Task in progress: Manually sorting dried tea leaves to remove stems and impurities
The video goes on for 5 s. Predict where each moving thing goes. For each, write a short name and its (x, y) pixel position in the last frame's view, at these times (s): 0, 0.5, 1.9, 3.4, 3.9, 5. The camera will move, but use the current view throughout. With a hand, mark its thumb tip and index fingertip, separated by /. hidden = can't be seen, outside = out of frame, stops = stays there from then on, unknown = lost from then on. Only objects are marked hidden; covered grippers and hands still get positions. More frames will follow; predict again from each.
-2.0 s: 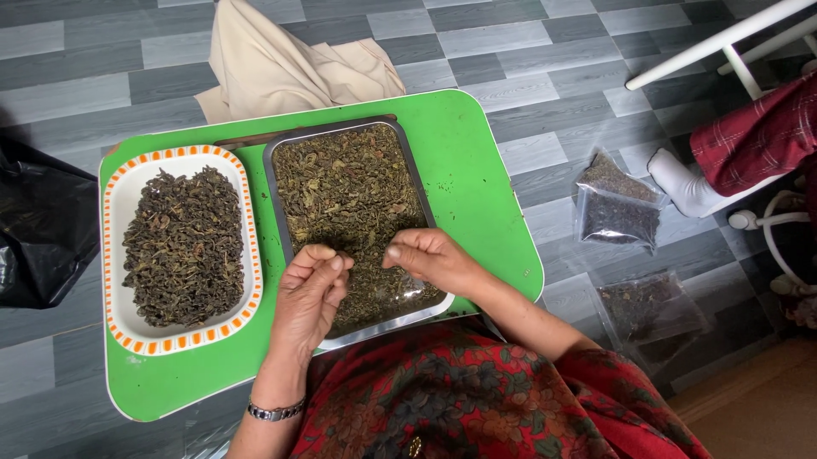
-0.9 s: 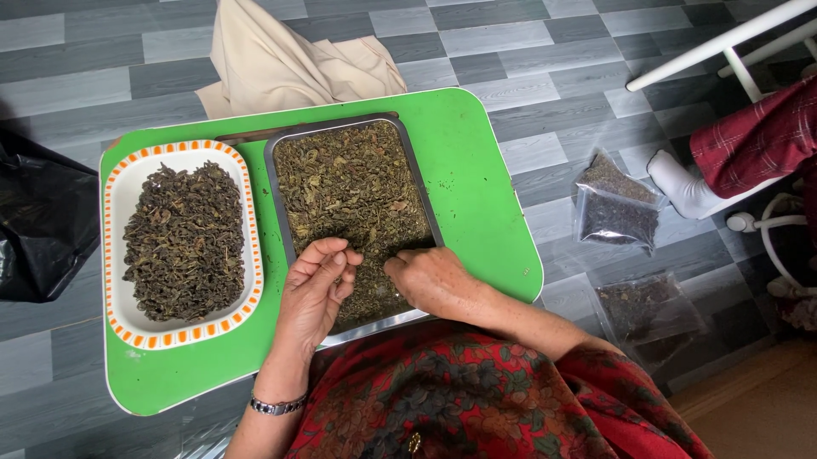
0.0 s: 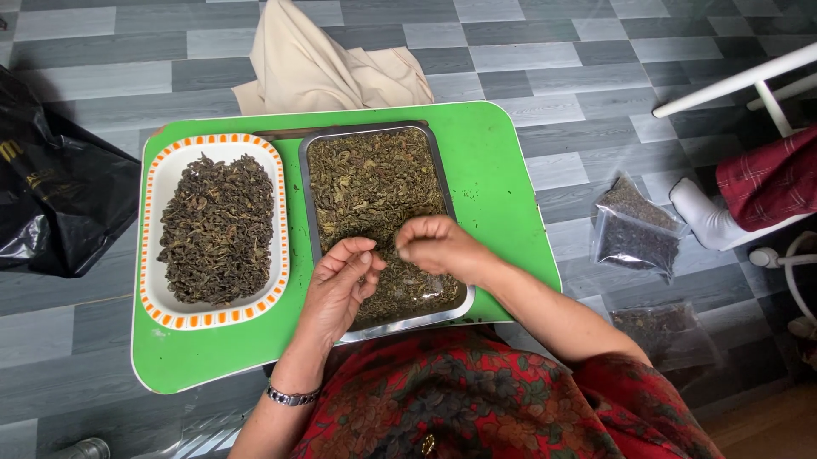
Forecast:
small pinch of dried tea leaves: (374, 252) (247, 247) hidden hidden hidden hidden
left hand: (369, 256)/(372, 247) (233, 234)/(231, 216) (364, 193)/(342, 160) (368, 191)/(367, 184) (367, 177)/(347, 153) (366, 173)/(368, 164)
right hand: (402, 252)/(398, 255) (269, 178)/(267, 182) (414, 157)/(419, 131) (418, 148)/(415, 139) (433, 159)/(428, 144) (395, 223)/(384, 211)

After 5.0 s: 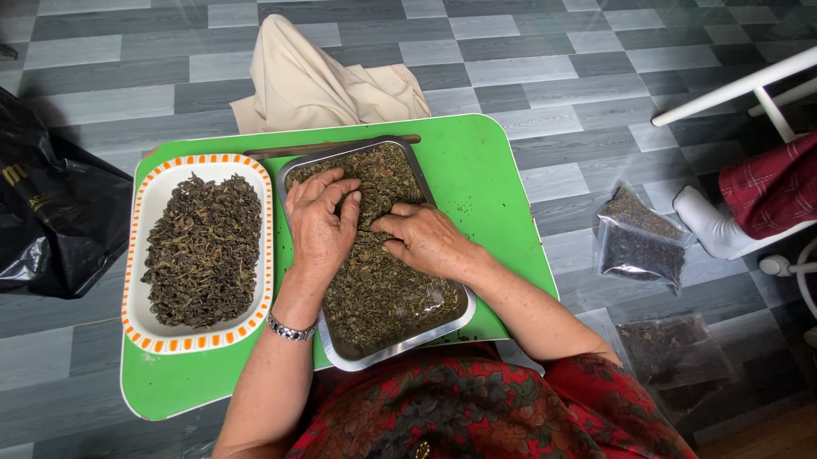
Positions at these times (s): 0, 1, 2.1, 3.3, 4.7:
left hand: (355, 194)/(357, 184) (342, 144)/(332, 126) (330, 116)/(309, 133) (371, 154)/(366, 143) (393, 231)/(394, 215)
right hand: (385, 243)/(374, 231) (386, 245)/(377, 235) (389, 242)/(382, 235) (402, 193)/(402, 197) (410, 212)/(405, 220)

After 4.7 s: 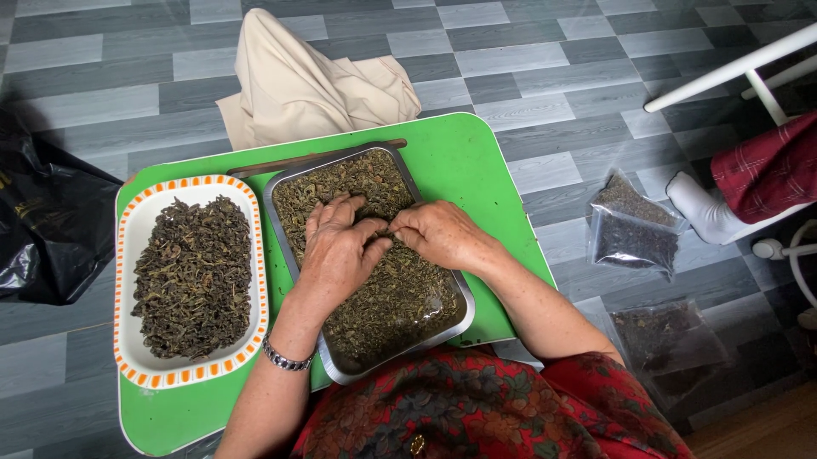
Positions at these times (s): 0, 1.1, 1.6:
left hand: (383, 246)/(383, 230) (379, 257)/(382, 248) (373, 251)/(375, 246)
right hand: (398, 231)/(394, 238) (395, 241)/(392, 246) (393, 252)/(388, 244)

